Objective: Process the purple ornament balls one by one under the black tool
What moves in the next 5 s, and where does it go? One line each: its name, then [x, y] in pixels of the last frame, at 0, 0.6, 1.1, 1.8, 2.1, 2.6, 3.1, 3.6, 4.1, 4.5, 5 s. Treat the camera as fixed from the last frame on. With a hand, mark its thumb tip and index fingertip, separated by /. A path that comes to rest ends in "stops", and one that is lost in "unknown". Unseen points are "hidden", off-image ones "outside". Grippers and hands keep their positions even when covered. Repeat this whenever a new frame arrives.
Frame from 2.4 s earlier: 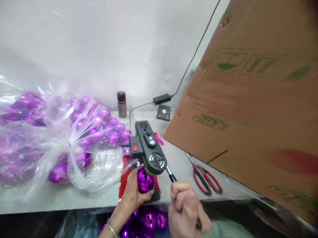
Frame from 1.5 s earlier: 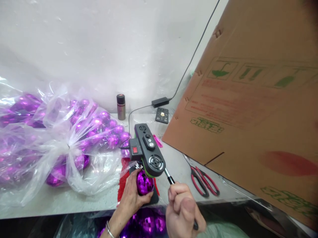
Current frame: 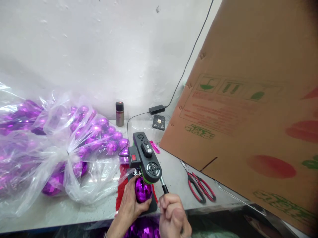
purple faceted ornament ball: hidden hidden hidden hidden [96, 167] [120, 194] [122, 190] [134, 188] [139, 189] stops
black drill press lever handle: [166, 191] [170, 178] [168, 182] [168, 184] [168, 183] [169, 180] [169, 180] [170, 177] stops
left hand: [146, 196]/[138, 175] [144, 198]/[136, 176] [113, 211]/[118, 199] [83, 168]/[88, 161] [100, 173]/[95, 158] [112, 190]/[122, 191] [117, 188]/[123, 188] [140, 191]/[129, 175] [144, 198]/[135, 175] [142, 193]/[134, 175] unknown
right hand: [180, 204]/[165, 219] [182, 180]/[174, 204] [178, 186]/[173, 213] [179, 192]/[170, 212] [178, 192]/[169, 212] [180, 184]/[172, 207] [180, 185]/[174, 209] [180, 180]/[176, 207] [180, 183]/[175, 209] stops

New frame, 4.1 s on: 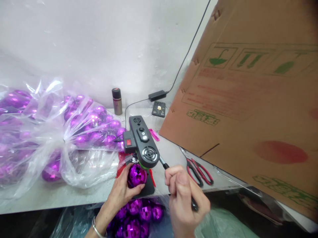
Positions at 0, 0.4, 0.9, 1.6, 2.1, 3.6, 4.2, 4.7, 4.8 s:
black drill press lever handle: [167, 167] [167, 168] [167, 167] [167, 166] [166, 172] [165, 174] [162, 177] [166, 169] [165, 166]
right hand: [177, 172]/[171, 199] [178, 173]/[171, 198] [178, 172]/[171, 198] [178, 172]/[170, 196] [180, 182]/[170, 204] [182, 187]/[166, 203] [177, 193]/[162, 205] [180, 176]/[170, 198] [182, 170]/[172, 195]

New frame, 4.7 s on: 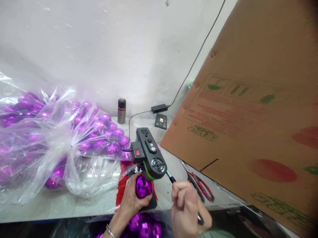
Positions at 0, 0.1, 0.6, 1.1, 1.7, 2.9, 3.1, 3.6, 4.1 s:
purple faceted ornament ball: hidden hidden hidden [112, 160] [134, 185] [143, 188] stops
left hand: [146, 193]/[140, 174] [146, 199]/[139, 177] [113, 182]/[115, 173] [113, 152]/[110, 149] [138, 189]/[126, 175] [147, 196]/[139, 175] [147, 196]/[139, 176] [147, 195]/[140, 175] [148, 194]/[141, 175]
right hand: [188, 188]/[178, 210] [191, 182]/[181, 207] [185, 191]/[174, 212] [187, 190]/[175, 212] [187, 181]/[180, 207] [193, 191]/[178, 216] [189, 195]/[171, 213] [191, 199]/[174, 214] [189, 199]/[171, 213]

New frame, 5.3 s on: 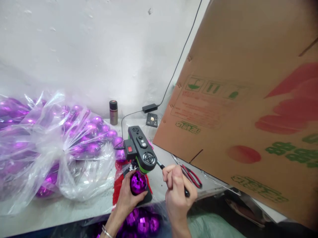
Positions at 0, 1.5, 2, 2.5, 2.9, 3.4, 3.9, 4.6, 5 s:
purple faceted ornament ball: hidden hidden hidden [116, 157] [112, 188] [131, 185] [138, 182] stops
black drill press lever handle: [163, 168] [163, 174] [162, 172] [162, 173] [163, 170] [164, 169] [164, 170] [163, 174] [163, 174]
right hand: [175, 167]/[170, 191] [171, 181]/[166, 200] [172, 181]/[166, 200] [171, 180]/[165, 199] [173, 170]/[169, 195] [172, 173]/[168, 194] [172, 174]/[167, 194] [174, 183]/[167, 202] [176, 184]/[167, 202]

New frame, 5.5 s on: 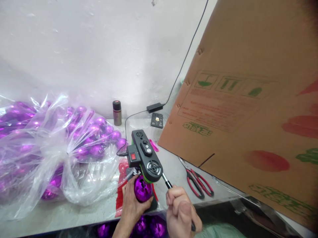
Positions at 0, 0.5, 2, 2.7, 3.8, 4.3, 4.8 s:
purple faceted ornament ball: hidden hidden hidden hidden [137, 190] [130, 185] [141, 189]
black drill press lever handle: [169, 186] [169, 186] [168, 182] [169, 179] [170, 180] stops
left hand: [146, 195]/[138, 177] [146, 195]/[137, 176] [103, 157]/[97, 149] unknown
right hand: [186, 199]/[174, 218] [186, 198]/[172, 217] [178, 190]/[173, 210] [180, 181]/[175, 207] [181, 185]/[175, 211] [181, 185]/[175, 212] [180, 186]/[171, 207]

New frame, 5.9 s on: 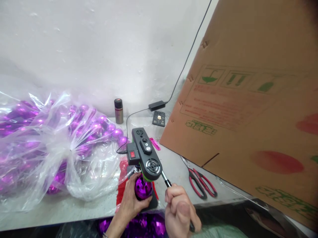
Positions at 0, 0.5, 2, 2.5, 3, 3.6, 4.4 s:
purple faceted ornament ball: hidden hidden hidden hidden hidden [129, 184] [142, 186]
right hand: [184, 198]/[172, 216] [184, 201]/[170, 216] [179, 190]/[172, 211] unknown

